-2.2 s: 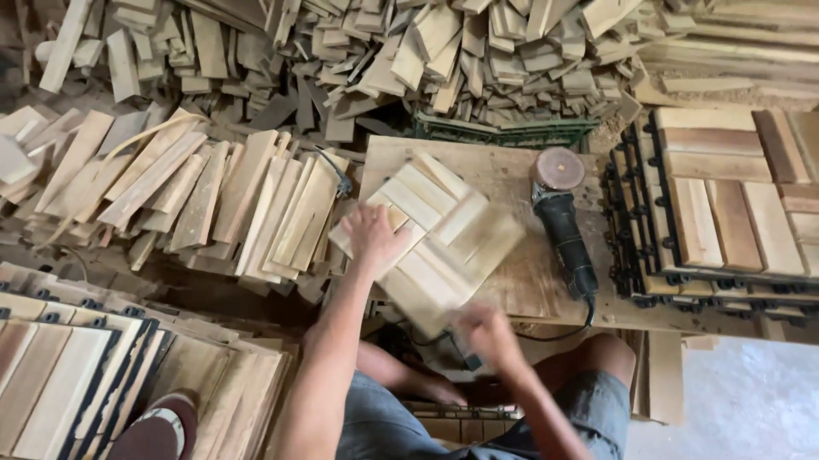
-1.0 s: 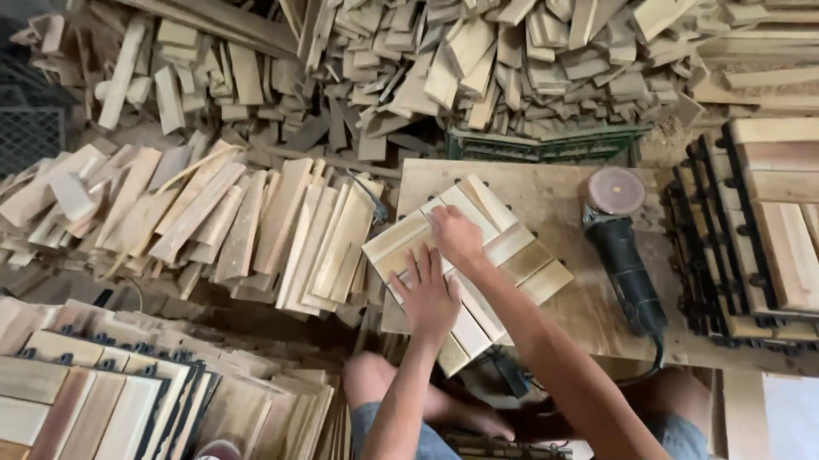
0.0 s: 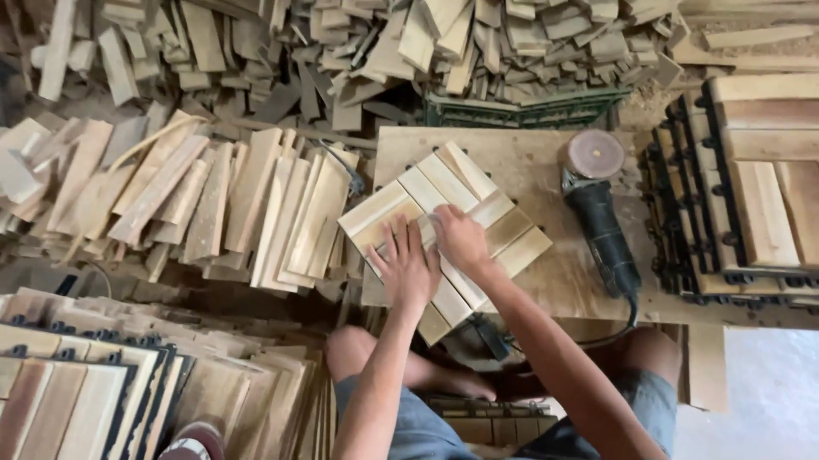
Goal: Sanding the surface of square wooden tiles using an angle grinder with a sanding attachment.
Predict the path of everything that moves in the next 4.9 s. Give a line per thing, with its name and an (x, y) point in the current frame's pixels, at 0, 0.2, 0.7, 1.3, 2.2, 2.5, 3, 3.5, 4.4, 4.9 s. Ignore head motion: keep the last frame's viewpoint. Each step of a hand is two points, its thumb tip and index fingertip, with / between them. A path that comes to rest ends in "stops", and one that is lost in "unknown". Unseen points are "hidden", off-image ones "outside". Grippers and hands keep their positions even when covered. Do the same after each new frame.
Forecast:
worn sandpaper disc: (453, 256) (452, 254) (463, 259) (475, 264) (455, 258) (530, 255) (541, 229) (538, 223) (534, 215) hidden
right hand: (434, 223)/(436, 217) (457, 254)/(457, 250) (437, 225)/(441, 226) (480, 270)/(487, 262) (466, 259)/(472, 251) (518, 278)/(520, 280) (535, 235)/(529, 228) (538, 231)/(536, 232) (541, 224)/(542, 228) (501, 222)/(503, 222)

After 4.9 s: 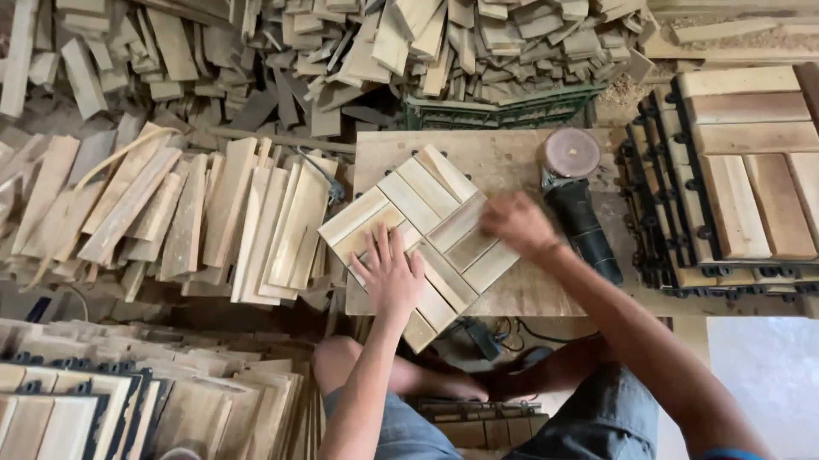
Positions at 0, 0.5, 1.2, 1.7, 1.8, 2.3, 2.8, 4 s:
worn sandpaper disc: hidden hidden hidden (424, 228) hidden hidden hidden (535, 246)
left hand: (417, 253)/(396, 230) (418, 254)/(396, 231) (418, 256)/(396, 230) (420, 251)/(398, 228) (419, 252)/(398, 228) (413, 254)/(396, 228) (397, 262)/(387, 242) (467, 304)/(457, 268)
right hand: (484, 223)/(485, 222) (505, 201)/(508, 201) (548, 262)/(548, 258) (431, 228)/(420, 220) (438, 226)/(429, 220) (531, 217)/(530, 212) (474, 243)/(477, 210) (480, 311)/(476, 276)

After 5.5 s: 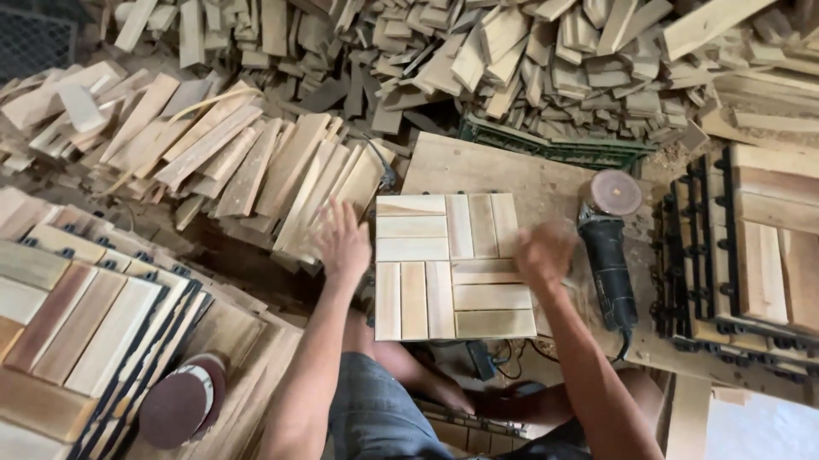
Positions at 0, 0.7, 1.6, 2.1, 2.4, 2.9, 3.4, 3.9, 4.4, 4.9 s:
pale wooden deck tile: (452, 264) (454, 272) (450, 265) (448, 274) (448, 274) (448, 274) (448, 274) (448, 274) (449, 268) (442, 290)
left hand: (367, 231)/(352, 207) (379, 209)/(367, 205) (433, 274)/(422, 247) (428, 329)/(430, 299) (426, 333)/(415, 299) (436, 305)/(436, 278) (424, 304)/(421, 275) (410, 304)/(404, 274) (379, 304)/(368, 286) (373, 321)/(388, 327)
right hand: (501, 238)/(515, 216) (496, 214)/(498, 190) (462, 277)/(472, 250) (485, 348)/(494, 312) (488, 345)/(501, 304) (468, 298)/(465, 283) (459, 294)/(455, 294) (492, 316)/(488, 314) (567, 321)/(570, 318) (527, 340)/(533, 342)

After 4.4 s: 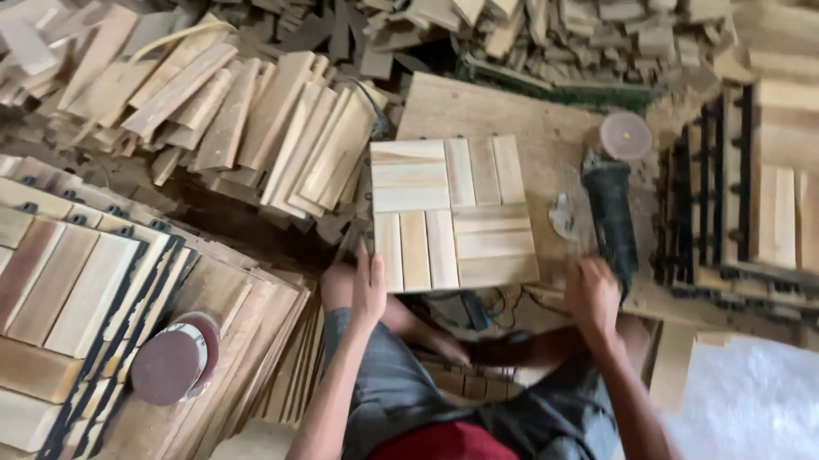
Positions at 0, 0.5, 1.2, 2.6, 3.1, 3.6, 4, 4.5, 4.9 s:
pale wooden deck tile: (453, 211) (447, 232) (415, 262) (302, 116) (286, 148) (306, 124) stops
reddish-brown wooden deck tile: (793, 176) (793, 176) (793, 176) (793, 176) (793, 176) (793, 176) outside (630, 273) (474, 236)
left hand: (377, 252)/(365, 234) (371, 270)/(386, 276) (358, 291)/(364, 304) (262, 136)/(231, 149) (345, 200)/(333, 165) (705, 357)/(711, 309) (712, 242)/(704, 195) (522, 275)/(510, 277) (398, 248)/(389, 256)
right hand: (566, 267)/(569, 265) (528, 286)/(533, 288) (493, 290)/(483, 296) (352, 139)/(372, 157) (458, 244)/(470, 213) outside outside (697, 383)/(697, 355) (532, 284)/(521, 282)

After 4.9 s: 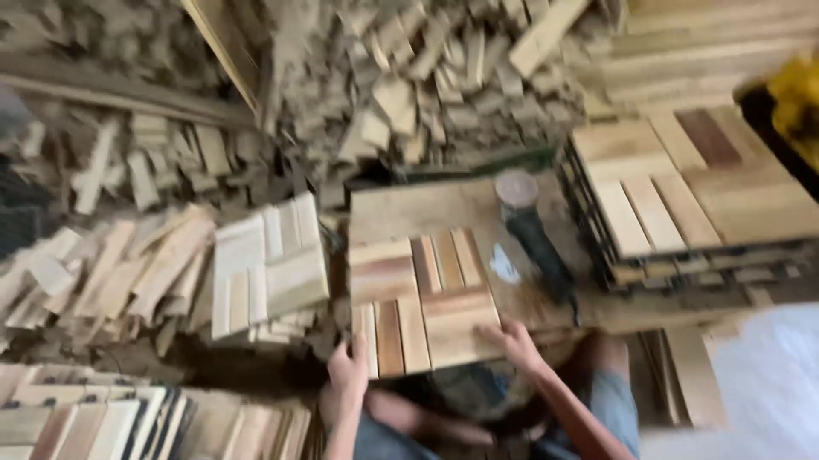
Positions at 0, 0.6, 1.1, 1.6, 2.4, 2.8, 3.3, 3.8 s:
reddish-brown wooden deck tile: (421, 298) (418, 263) (417, 257) (414, 249) stops
worn sandpaper disc: (503, 264) (503, 264) (514, 264) (416, 280) outside stops
left hand: (359, 329)/(358, 339) (399, 281)/(367, 273) (396, 273)/(366, 267) (424, 290)/(422, 291) outside outside (446, 326)/(434, 305) (393, 256)/(371, 245)
right hand: (479, 322)/(474, 323) (457, 329)/(468, 281) (504, 272)/(514, 262) (433, 317)/(422, 295) (473, 329)/(474, 279) (423, 328)/(420, 285) (545, 270)/(562, 240) (541, 267)/(565, 242)

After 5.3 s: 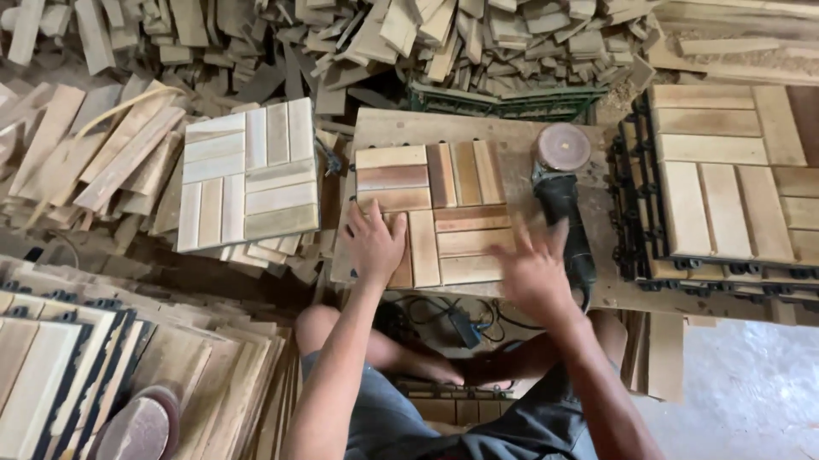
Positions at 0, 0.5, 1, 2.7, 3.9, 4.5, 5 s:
angle grinder with sanding pad: (562, 208) (562, 208) (562, 208) (562, 208) (549, 297) (523, 337) (548, 318)
left hand: (405, 213)/(373, 199) (404, 211)/(374, 197) (402, 211)/(374, 198) (402, 214)/(378, 200) (494, 297)/(492, 306) (540, 410)/(534, 320) (557, 398)/(532, 386)
right hand: (514, 257)/(500, 247) (564, 428)/(521, 408) (651, 427)/(616, 405) (654, 454)/(668, 454) (531, 319)/(553, 303) (513, 331)/(548, 260) (558, 287)/(583, 258)

